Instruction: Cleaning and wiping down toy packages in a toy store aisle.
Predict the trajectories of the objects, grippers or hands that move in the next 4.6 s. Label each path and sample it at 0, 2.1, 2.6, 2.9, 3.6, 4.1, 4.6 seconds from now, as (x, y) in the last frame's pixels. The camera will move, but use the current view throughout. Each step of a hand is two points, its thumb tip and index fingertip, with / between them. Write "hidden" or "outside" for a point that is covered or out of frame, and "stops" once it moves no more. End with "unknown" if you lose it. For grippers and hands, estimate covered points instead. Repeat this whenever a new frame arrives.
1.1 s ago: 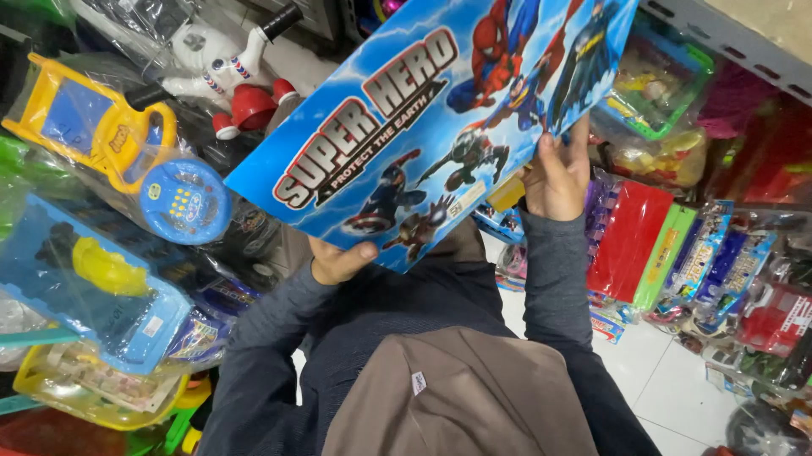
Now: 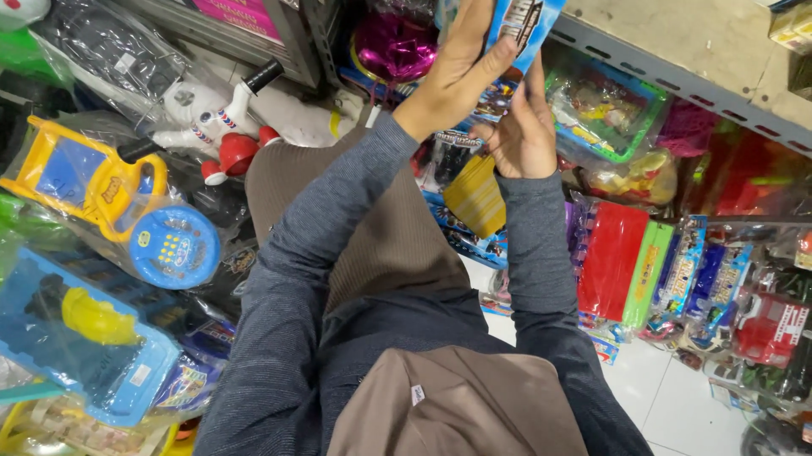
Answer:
blue Super Hero toy box: (507, 44) outside hidden hidden hidden hidden hidden
blue Super Hero toy box: (459, 187) (459, 187) (459, 187) (459, 187) (459, 187) (482, 174) (495, 166)
folded yellow cloth: (477, 195) (477, 195) (477, 195) (477, 195) (495, 175) (490, 178) (539, 173)
left hand: (508, 51)/outside outside unknown
right hand: (521, 91)/(531, 45) outside outside unknown

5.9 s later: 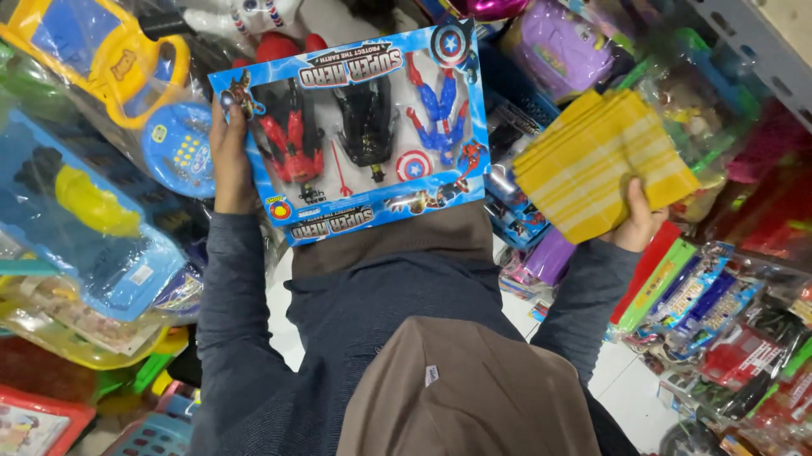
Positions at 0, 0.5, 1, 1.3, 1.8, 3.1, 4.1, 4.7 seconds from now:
blue Super Hero toy box: (355, 132) (384, 156) (402, 169) (407, 174) (391, 183) (440, 121) (397, 154) (376, 170)
folded yellow cloth: (601, 165) (516, 113) (521, 122) (523, 127) (528, 119) (527, 131) (479, 150) (474, 168)
left hand: (235, 103)/(232, 75) (275, 109)/(273, 82) (288, 106)/(271, 65) (295, 113)/(282, 70) (298, 118)/(285, 78) (311, 93)/(304, 59) (324, 162)/(315, 132) (329, 172)/(316, 139)
right hand: (632, 182)/(652, 159) (512, 140)/(499, 134) (520, 160)/(506, 155) (518, 162)/(509, 145) (529, 155)/(521, 137) (519, 147)/(530, 123) (454, 180)/(461, 153) (446, 197)/(458, 166)

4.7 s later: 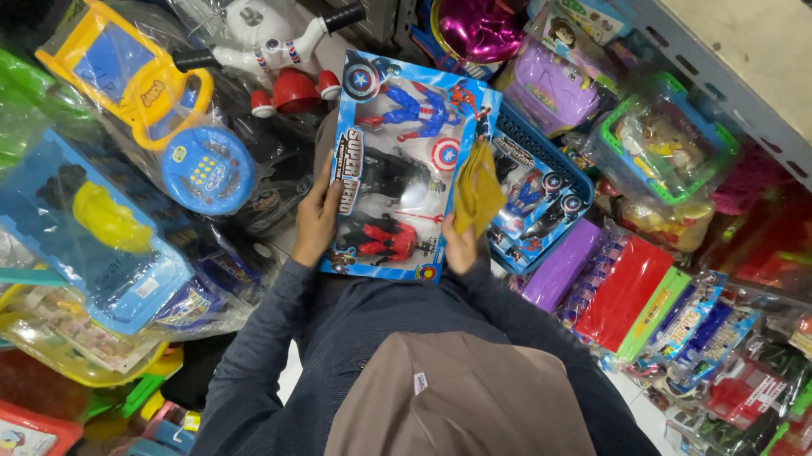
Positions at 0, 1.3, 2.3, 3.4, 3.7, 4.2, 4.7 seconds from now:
blue Super Hero toy box: (409, 171) (406, 167) (407, 169) (382, 144) (363, 147) (373, 151) (395, 182)
folded yellow cloth: (477, 187) (479, 187) (474, 197) (476, 183) (470, 152) (498, 126) (511, 140)
left hand: (340, 183)/(330, 152) (341, 186)/(330, 154) (336, 190)/(327, 162) (324, 198)/(292, 180) (322, 189)/(202, 148) (287, 169)/(276, 165) (317, 212)/(300, 202)
right hand: (448, 214)/(461, 186) (450, 217)/(456, 195) (451, 222)/(457, 201) (455, 220)/(461, 193) (461, 179)/(468, 150) (484, 160)/(487, 145) (504, 176)/(509, 160)

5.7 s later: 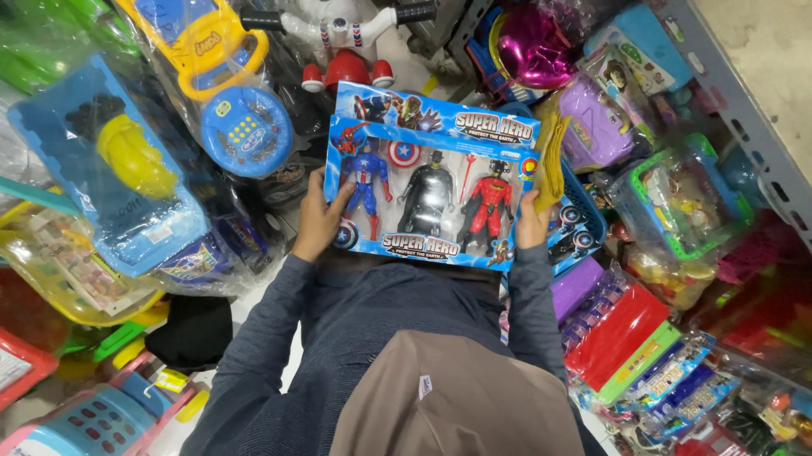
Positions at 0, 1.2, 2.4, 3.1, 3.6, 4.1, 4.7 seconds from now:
blue Super Hero toy box: (431, 177) (431, 173) (431, 178) (425, 143) (435, 139) (450, 122) (453, 124)
folded yellow cloth: (549, 161) (534, 213) (542, 194) (551, 150) (546, 181) (492, 181) (494, 198)
left hand: (353, 186)/(336, 172) (350, 184)/(322, 145) (350, 187)/(323, 148) (350, 171)/(318, 140) (354, 176)/(337, 154) (361, 175)/(350, 153) (357, 183)/(344, 156)
right hand: (532, 193)/(530, 186) (519, 239)/(529, 221) (527, 216)/(537, 194) (537, 181)/(536, 166) (492, 213)/(536, 188) (454, 209)/(501, 177) (457, 215)/(492, 202)

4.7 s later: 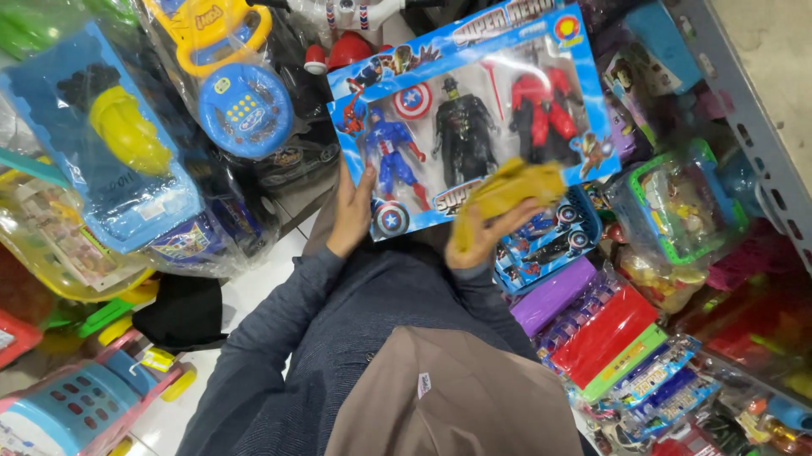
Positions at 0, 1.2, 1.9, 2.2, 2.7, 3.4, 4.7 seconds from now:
blue Super Hero toy box: (472, 117) (447, 155) (451, 150) (449, 151) stops
folded yellow cloth: (507, 196) (492, 152) (430, 109) (458, 113) (483, 187) (423, 209) (492, 175)
left hand: (368, 170)/(356, 141) (350, 165)/(341, 133) (347, 163)/(342, 135) (351, 167)/(345, 134) (345, 155)/(347, 132) (342, 156)/(339, 129) (343, 156)/(341, 129)
right hand: (468, 211)/(505, 200) (438, 196)/(428, 157) (369, 164)/(361, 114) (407, 158)/(392, 105) (462, 227)/(445, 181) (424, 232)/(390, 210) (464, 217)/(459, 168)

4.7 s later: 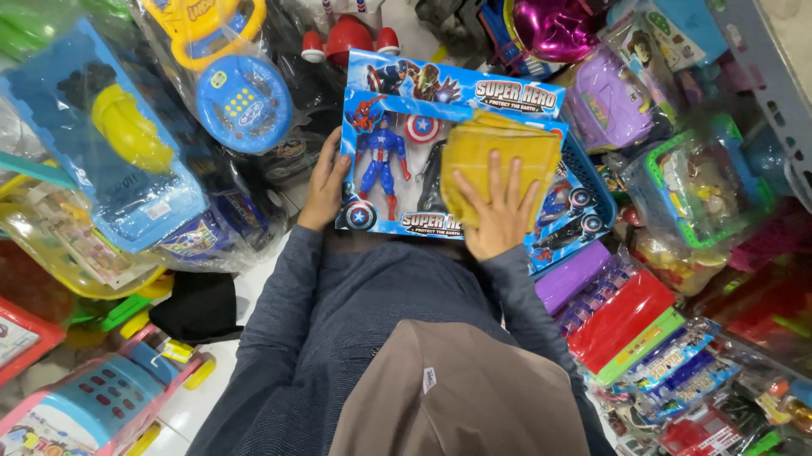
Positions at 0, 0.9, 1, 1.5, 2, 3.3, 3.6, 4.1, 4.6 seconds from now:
folded yellow cloth: (501, 168) (508, 157) (510, 152) (471, 144) (429, 106) (404, 199) (479, 201) (540, 172) (497, 162)
left hand: (346, 157)/(342, 128) (346, 156)/(341, 126) (344, 157)/(339, 126) (343, 156)/(338, 127) (331, 150)/(337, 125) (345, 150)/(344, 121) (344, 150)/(343, 121) stops
right hand: (473, 213)/(466, 163) (472, 200)/(469, 150) (473, 188)/(469, 144) (438, 185)/(422, 138) (384, 164)/(355, 113) (402, 245)/(371, 217) (459, 229)/(454, 199) (496, 218)/(506, 177) (472, 212)/(448, 168)

